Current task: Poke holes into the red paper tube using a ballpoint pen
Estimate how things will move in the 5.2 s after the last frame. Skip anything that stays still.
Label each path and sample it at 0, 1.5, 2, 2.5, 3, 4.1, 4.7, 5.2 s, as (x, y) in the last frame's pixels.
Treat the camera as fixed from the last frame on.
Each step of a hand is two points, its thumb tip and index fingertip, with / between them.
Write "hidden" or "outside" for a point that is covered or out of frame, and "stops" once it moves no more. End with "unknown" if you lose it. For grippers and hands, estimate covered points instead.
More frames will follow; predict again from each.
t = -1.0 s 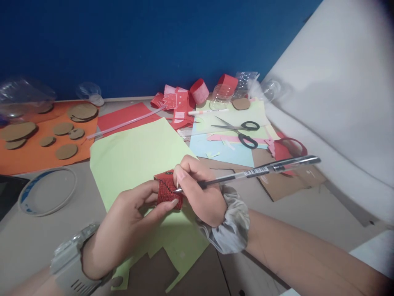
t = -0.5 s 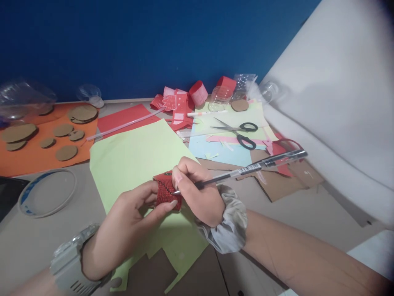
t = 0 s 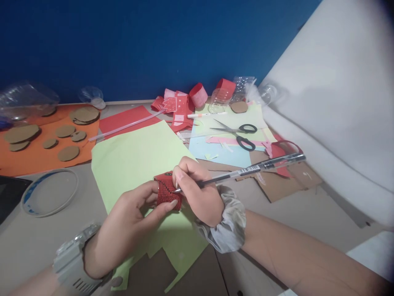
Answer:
red patterned paper tube with green leaf: (167, 190) (145, 174) stops
black and clear ballpoint pen: (239, 173) (219, 199) (218, 200) (218, 198) (217, 201) (220, 194) stops
left hand: (177, 199)/(176, 197) (172, 216)/(160, 157) (172, 217)/(161, 158) (172, 221)/(167, 163) (171, 221)/(167, 162) (174, 221)/(173, 163) stops
right hand: (174, 169)/(187, 188) (172, 176)/(174, 189) (169, 177)/(172, 189) (171, 177)/(173, 189) (171, 178)/(171, 188) (177, 167)/(179, 182) (181, 163)/(181, 177) (180, 164)/(180, 178)

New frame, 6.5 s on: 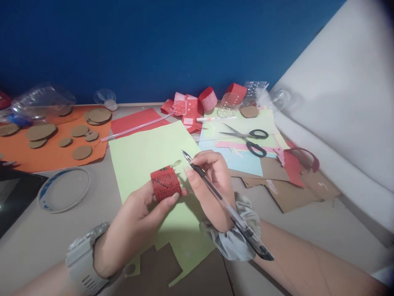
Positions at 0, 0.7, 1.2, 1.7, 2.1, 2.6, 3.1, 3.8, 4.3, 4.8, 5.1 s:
red patterned paper tube with green leaf: (166, 183) (174, 189) (170, 183) (172, 182) (166, 177) (167, 181) (159, 183) (168, 202) (160, 194) (161, 201) (163, 202)
black and clear ballpoint pen: (225, 203) (233, 204) (231, 205) (247, 231) (254, 223) (250, 203) (239, 208) (215, 232) (250, 228) (230, 226) (227, 229)
left hand: (179, 191)/(183, 186) (185, 202)/(187, 197) (175, 186)/(180, 195) (174, 189)/(178, 187) (174, 187)/(175, 176) (169, 180)/(173, 185) (156, 174)/(163, 192) (165, 178)/(172, 200) (159, 174)/(147, 194) (159, 175)/(158, 188) (161, 174)/(160, 191)
right hand: (187, 170)/(192, 166) (195, 165)/(200, 167) (195, 166)/(187, 156) (184, 184)/(190, 196) (196, 179)/(193, 193) (211, 159)/(193, 162) (201, 150)/(197, 159) (168, 198)/(171, 194) (200, 167)/(184, 176) (173, 192)/(179, 186) (172, 198)/(176, 190)

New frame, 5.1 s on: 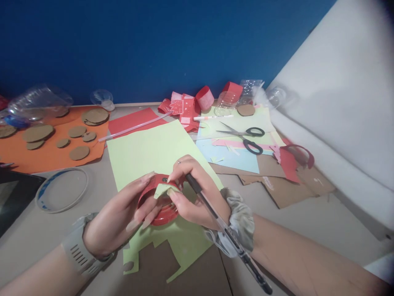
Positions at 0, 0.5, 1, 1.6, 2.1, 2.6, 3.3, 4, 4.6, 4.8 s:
red patterned paper tube with green leaf: (159, 200) (164, 204) (163, 204) (165, 198) (164, 193) (155, 192) (161, 192) (166, 189) (161, 191) (159, 193)
black and clear ballpoint pen: (222, 224) (228, 222) (222, 225) (207, 227) (205, 226) (228, 224) (214, 223) (204, 220) (203, 222) (206, 220)
left hand: (158, 172)/(156, 189) (168, 184)/(164, 204) (166, 180)/(161, 202) (160, 173)/(159, 207) (158, 171)/(161, 167) (147, 165)/(155, 164) (155, 171)/(163, 171) (166, 180)/(161, 166) (152, 170)/(164, 167) (151, 174)/(165, 169)
right hand: (169, 195)/(172, 187) (166, 195)/(177, 192) (162, 199)/(176, 190) (172, 185)/(173, 180) (167, 190)/(172, 176) (170, 177)/(174, 175) (173, 182)/(173, 175) (173, 184)/(174, 170) (169, 174)/(165, 175) (167, 173)/(166, 175)

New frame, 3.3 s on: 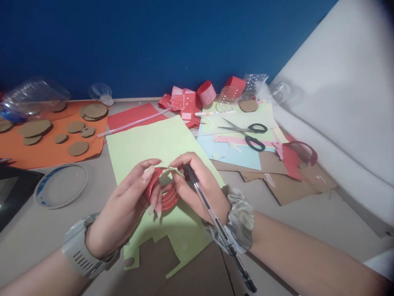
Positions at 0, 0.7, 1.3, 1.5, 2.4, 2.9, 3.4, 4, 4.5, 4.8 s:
red patterned paper tube with green leaf: (161, 188) (166, 185) (162, 187) (160, 190) (164, 173) stops
black and clear ballpoint pen: (215, 220) (205, 216) (204, 218) (207, 216) (213, 212) (218, 212) stops
left hand: (155, 167)/(164, 167) (167, 177)/(162, 162) (153, 167)/(164, 163) (152, 170)/(166, 166) (149, 161)/(140, 146) (152, 176)/(135, 145) unknown
right hand: (174, 179)/(174, 171) (174, 180)/(175, 166) (170, 170)/(166, 171) (168, 169)/(167, 171) (175, 159)/(178, 168) (175, 159)/(180, 170) stops

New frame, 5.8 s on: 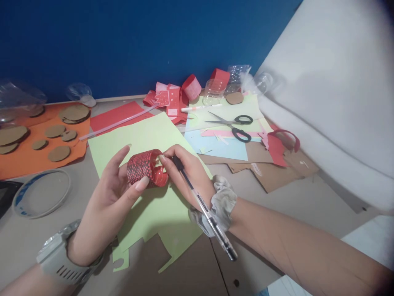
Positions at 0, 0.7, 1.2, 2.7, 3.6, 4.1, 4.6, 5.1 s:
left hand: (148, 173)/(131, 147) (151, 171)/(137, 155) (150, 177)/(122, 144) (153, 176)/(136, 152) (153, 176)/(137, 151) (154, 174)/(137, 151) (156, 175)/(138, 152) (157, 180)/(137, 159)
right hand: (158, 156)/(167, 167) (159, 155)/(168, 167) (159, 154)/(167, 167) (157, 157)/(163, 167) (155, 158)/(159, 167) (157, 159)/(162, 166) (156, 162)/(163, 167) (156, 164)/(167, 166)

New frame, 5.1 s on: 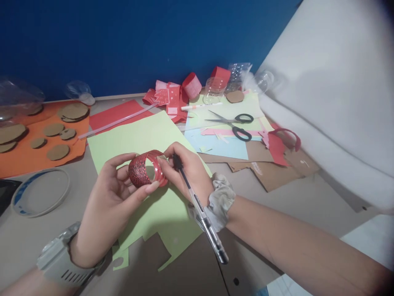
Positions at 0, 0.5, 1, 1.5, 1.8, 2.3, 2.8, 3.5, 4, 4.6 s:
red patterned paper tube with green leaf: (148, 169) (149, 172) (147, 173) (134, 169) (131, 169) (134, 173) (144, 176) (133, 167) (134, 172) (138, 174)
black and clear ballpoint pen: (198, 206) (197, 205) (196, 208) (202, 194) (198, 198) (196, 207) (196, 215) (208, 197) stops
left hand: (157, 178)/(136, 157) (159, 182)/(141, 159) (159, 186)/(138, 157) (149, 184)/(116, 143) (136, 173)/(118, 141) (145, 180)/(126, 143) (132, 159)/(134, 161) unknown
right hand: (156, 163)/(166, 165) (154, 163)/(165, 167) (155, 170)/(167, 166) (151, 161)/(152, 156) (152, 159)/(160, 168) (150, 167)/(167, 175) (155, 165)/(170, 172) (153, 166)/(163, 173) (154, 174)/(161, 177) (157, 173)/(155, 177)

